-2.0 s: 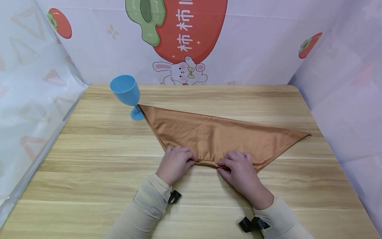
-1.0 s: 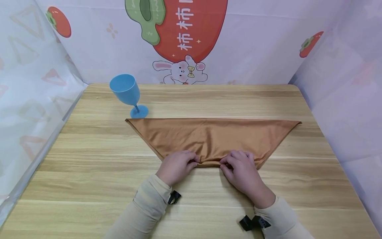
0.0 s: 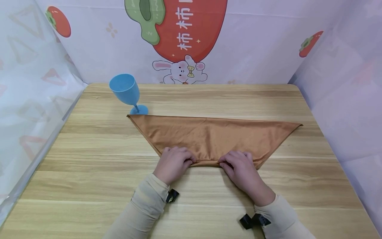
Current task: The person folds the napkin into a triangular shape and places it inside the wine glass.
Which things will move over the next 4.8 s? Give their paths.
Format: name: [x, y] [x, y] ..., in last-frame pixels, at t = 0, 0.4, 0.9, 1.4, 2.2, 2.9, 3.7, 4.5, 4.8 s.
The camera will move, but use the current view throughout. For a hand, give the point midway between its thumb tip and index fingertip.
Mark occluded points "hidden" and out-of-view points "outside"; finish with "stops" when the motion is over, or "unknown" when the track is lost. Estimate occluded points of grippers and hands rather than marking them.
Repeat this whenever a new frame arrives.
left hand: [194, 163] [194, 167] [192, 165] [192, 162] [191, 167] [191, 162] [190, 163] [188, 159] [187, 158]

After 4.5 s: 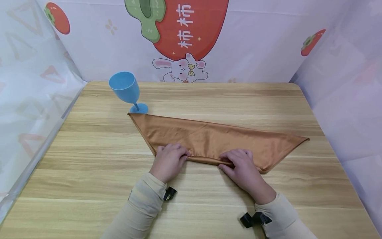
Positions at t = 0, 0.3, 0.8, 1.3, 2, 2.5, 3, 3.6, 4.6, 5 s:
left hand: [188, 158] [187, 157] [189, 166] [188, 167] [187, 164] [187, 166] [187, 164] [186, 163] [186, 166] [187, 170]

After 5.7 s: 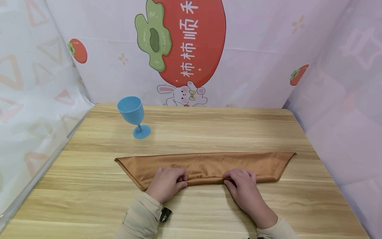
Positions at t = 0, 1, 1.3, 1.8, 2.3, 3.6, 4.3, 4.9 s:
left hand: [187, 184] [186, 184] [186, 182] [186, 184] [186, 183] [184, 181] [184, 178] [181, 177]

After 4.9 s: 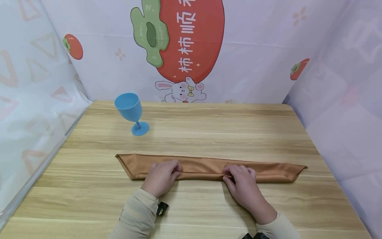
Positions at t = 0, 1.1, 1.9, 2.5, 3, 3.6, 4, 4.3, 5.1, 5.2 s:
left hand: [180, 175] [178, 173] [177, 176] [177, 175] [176, 173] [174, 172] [176, 176] [175, 175] [174, 169] [174, 170]

